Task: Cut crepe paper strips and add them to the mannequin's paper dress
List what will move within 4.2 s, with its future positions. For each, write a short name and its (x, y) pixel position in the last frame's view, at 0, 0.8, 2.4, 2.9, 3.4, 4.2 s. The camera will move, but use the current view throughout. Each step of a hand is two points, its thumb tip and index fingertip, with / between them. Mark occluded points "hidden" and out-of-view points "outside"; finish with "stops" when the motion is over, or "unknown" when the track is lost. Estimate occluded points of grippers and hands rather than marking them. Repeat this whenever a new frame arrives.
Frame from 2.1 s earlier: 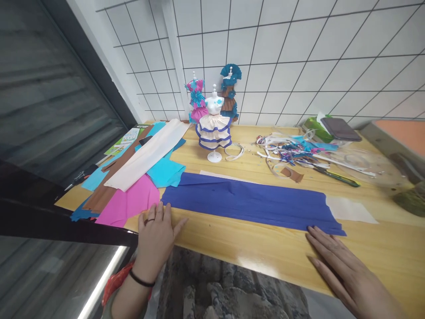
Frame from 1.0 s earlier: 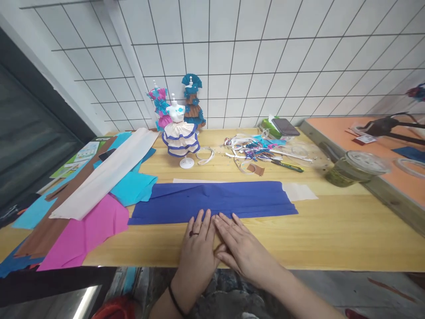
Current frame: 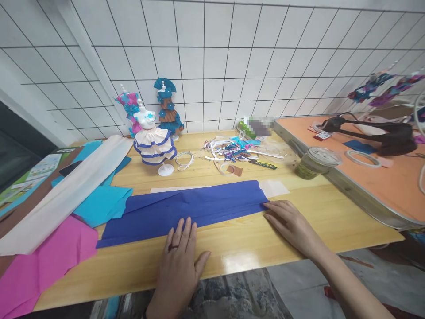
dark blue crepe paper sheet: (189, 210) (193, 210) (198, 210) (194, 210) (191, 211) (198, 210)
left hand: (203, 250)/(196, 226) (211, 258)/(209, 236) (123, 254)/(104, 242) (211, 259)/(204, 230) (209, 257)/(204, 228) (205, 263)/(204, 234)
right hand: (269, 216)/(262, 206) (268, 217)/(266, 221) (269, 215)/(266, 214) (220, 257)/(210, 237) (279, 239)/(272, 216) (223, 191)/(218, 184)

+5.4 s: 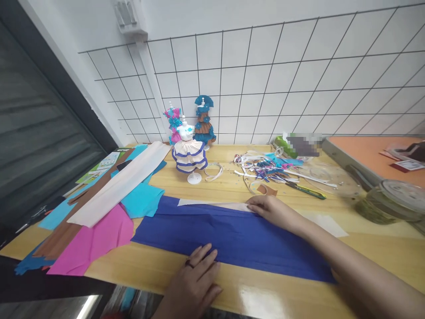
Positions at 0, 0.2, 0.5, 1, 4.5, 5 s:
dark blue crepe paper sheet: (226, 237) (226, 237) (223, 237) (221, 238) (260, 191) (259, 188)
cream crepe paper strip: (242, 207) (245, 205) (278, 211) (242, 217) stops
black smartphone: (124, 165) (124, 165) (124, 165) (124, 165) hidden (140, 178)
right hand: (249, 205)/(245, 210) (251, 196)/(245, 196) (234, 222)/(232, 214) (222, 223)/(221, 216) (264, 195)/(262, 198) (266, 197)/(264, 199)

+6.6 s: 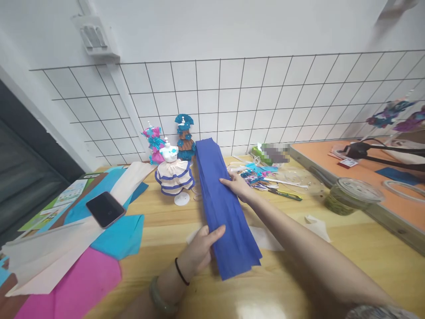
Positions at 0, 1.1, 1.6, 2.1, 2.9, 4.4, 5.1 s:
yellow and black snips: (286, 194) (286, 194) (286, 194) (282, 193) outside (246, 307) (245, 308)
left hand: (226, 226)/(232, 222) (232, 238)/(234, 233) (233, 250)/(240, 251) (236, 251)/(238, 250) (231, 256)/(231, 259) (231, 266)/(226, 278) (232, 266)/(226, 277)
right hand: (220, 179)/(217, 173) (246, 244)/(237, 240) (285, 226)/(279, 223) (291, 200)/(284, 200) (262, 288)/(257, 310) (234, 269)/(228, 294) (234, 269)/(229, 296)

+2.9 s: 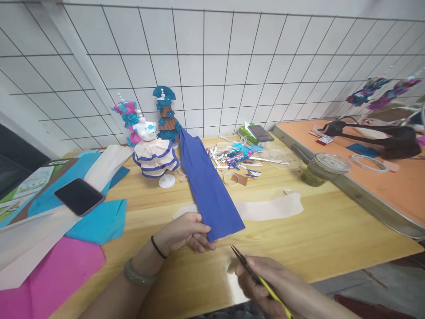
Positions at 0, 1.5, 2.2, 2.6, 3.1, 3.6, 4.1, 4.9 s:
yellow and black snips: (259, 280) (227, 271) (225, 272) (226, 272) (225, 267) (225, 264) (224, 260) (224, 257)
left hand: (214, 230)/(215, 233) (214, 239)/(210, 249) stops
right hand: (241, 254)/(236, 272) (217, 242)/(211, 263) (217, 241)/(212, 264) (216, 242)/(214, 262) (218, 238)/(220, 273) (217, 238)/(215, 264) (217, 234)/(218, 265) (217, 230)/(219, 262)

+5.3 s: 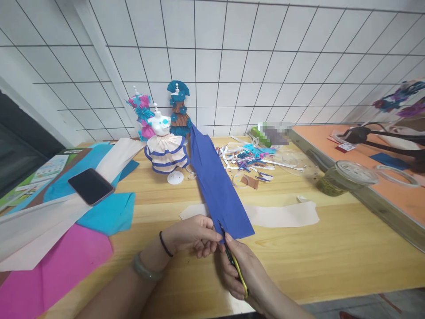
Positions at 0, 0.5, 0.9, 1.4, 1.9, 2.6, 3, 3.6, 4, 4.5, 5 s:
dark blue crepe paper sheet: (216, 185) (217, 185) (217, 185) (216, 184) (216, 185) (216, 178) (216, 179) (214, 178) stops
yellow and black snips: (233, 261) (234, 261) (234, 260) (233, 254) (272, 280) (242, 257) (238, 256) (232, 249) (228, 247) stops
left hand: (225, 239)/(220, 249) (223, 233)/(218, 244) (220, 224)/(216, 228) (219, 222)/(215, 225) (216, 221)/(213, 223) (215, 222)/(214, 229) (215, 222)/(214, 229) (215, 221)/(213, 227) stops
right hand: (226, 232)/(227, 262) (227, 232)/(224, 258) (227, 231)/(223, 255) (226, 226)/(219, 247) (265, 255)/(251, 281) (234, 233)/(224, 256) (230, 230)/(215, 248) (227, 223)/(214, 252) (222, 222)/(219, 263) (222, 222)/(221, 266) (223, 223)/(217, 258)

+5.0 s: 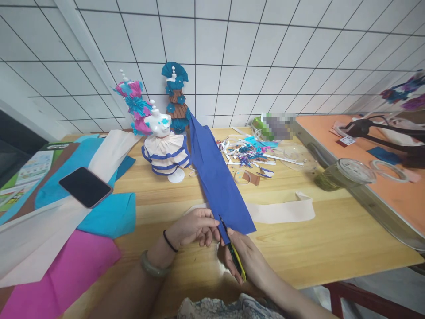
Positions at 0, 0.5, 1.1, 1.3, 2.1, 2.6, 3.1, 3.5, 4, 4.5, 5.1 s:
yellow and black snips: (233, 252) (232, 246) (232, 247) (231, 246) (230, 241) (228, 238) (229, 239) (228, 237) (228, 235) stops
left hand: (223, 224)/(218, 227) (221, 225)/(219, 230) (220, 214)/(215, 221) (219, 216)/(215, 220) (219, 216)/(217, 222) (220, 218)/(216, 223) (215, 206)/(211, 212) stops
right hand: (229, 228)/(224, 259) (226, 222)/(221, 248) (226, 225)/(219, 245) (225, 224)/(218, 242) (223, 218)/(222, 244) (222, 216)/(218, 239) (222, 218)/(217, 236) (220, 214)/(216, 232) (221, 213)/(216, 230) stops

